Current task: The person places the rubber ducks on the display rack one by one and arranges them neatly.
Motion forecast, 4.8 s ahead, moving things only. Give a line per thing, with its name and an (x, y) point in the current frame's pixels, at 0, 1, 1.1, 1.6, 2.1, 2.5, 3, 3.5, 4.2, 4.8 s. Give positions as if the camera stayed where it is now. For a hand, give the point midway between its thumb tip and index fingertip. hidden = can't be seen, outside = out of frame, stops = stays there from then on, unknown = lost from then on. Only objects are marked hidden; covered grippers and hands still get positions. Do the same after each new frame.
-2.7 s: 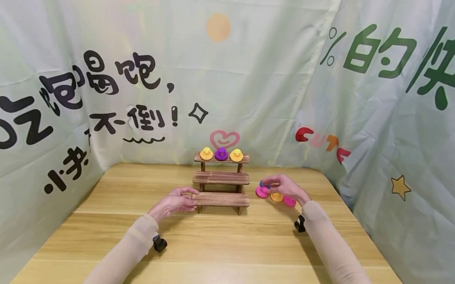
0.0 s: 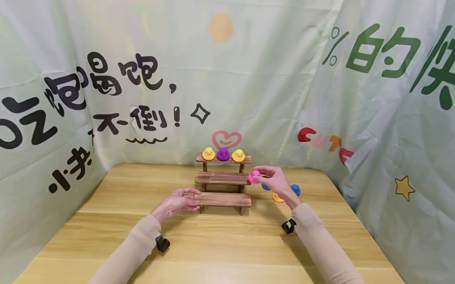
pink rubber duck: (254, 177) (235, 176) (232, 176) (223, 174) (215, 173) (210, 173) stops
right hand: (257, 174) (237, 173) (235, 172) (226, 172) (218, 170) (213, 171) (210, 172) (209, 174) (209, 174) (215, 169)

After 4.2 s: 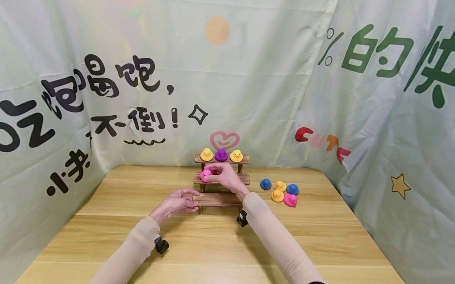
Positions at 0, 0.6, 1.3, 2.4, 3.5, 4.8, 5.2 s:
right hand: (208, 174) (213, 169) (231, 172) (253, 180) (275, 184) (279, 192) (275, 187)

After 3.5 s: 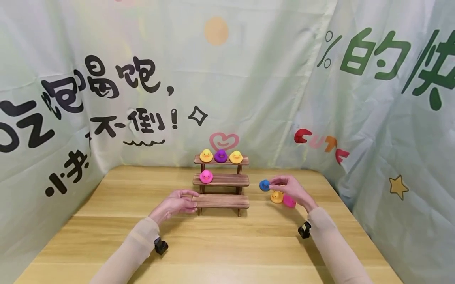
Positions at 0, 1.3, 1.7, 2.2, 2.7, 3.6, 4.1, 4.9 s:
yellow rubber duck: (277, 196) (275, 195) (271, 190) (260, 187) (256, 183) (245, 177) (239, 177) (227, 177)
right hand: (274, 185) (278, 193) (274, 188) (263, 184) (258, 181) (248, 175) (242, 175) (231, 175)

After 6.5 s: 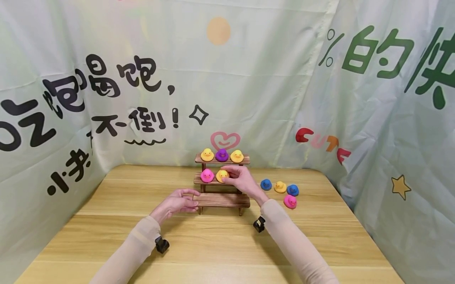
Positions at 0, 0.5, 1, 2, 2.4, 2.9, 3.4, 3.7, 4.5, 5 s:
right hand: (224, 175) (224, 175) (230, 173) (253, 178) (267, 180) (280, 185) (288, 192) (291, 196) (293, 203) (292, 203)

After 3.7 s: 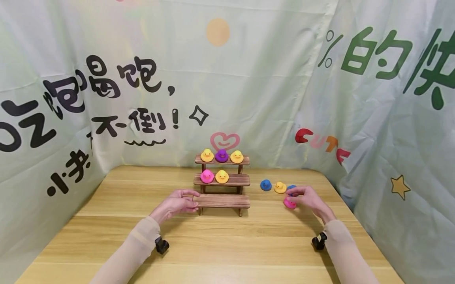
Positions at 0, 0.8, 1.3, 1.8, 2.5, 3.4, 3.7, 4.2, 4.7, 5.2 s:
pink rubber duck: (289, 203) (290, 203) (289, 203) (279, 199) (270, 195) (259, 187) (256, 186) (251, 181) (246, 179) (240, 177)
right hand: (291, 196) (293, 204) (292, 203) (283, 199) (273, 196) (263, 186) (260, 184) (256, 180) (250, 178) (244, 175)

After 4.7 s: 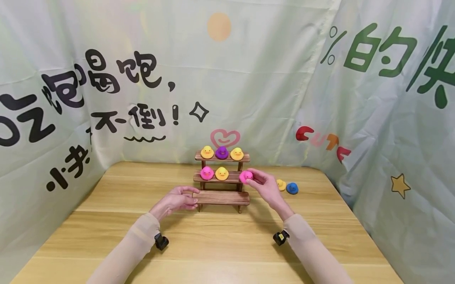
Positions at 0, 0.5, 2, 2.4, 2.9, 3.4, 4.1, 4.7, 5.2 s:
pink rubber duck: (246, 177) (240, 174) stops
right hand: (250, 175) (244, 172) (240, 172) (254, 168) (263, 174) (268, 178) (265, 184) stops

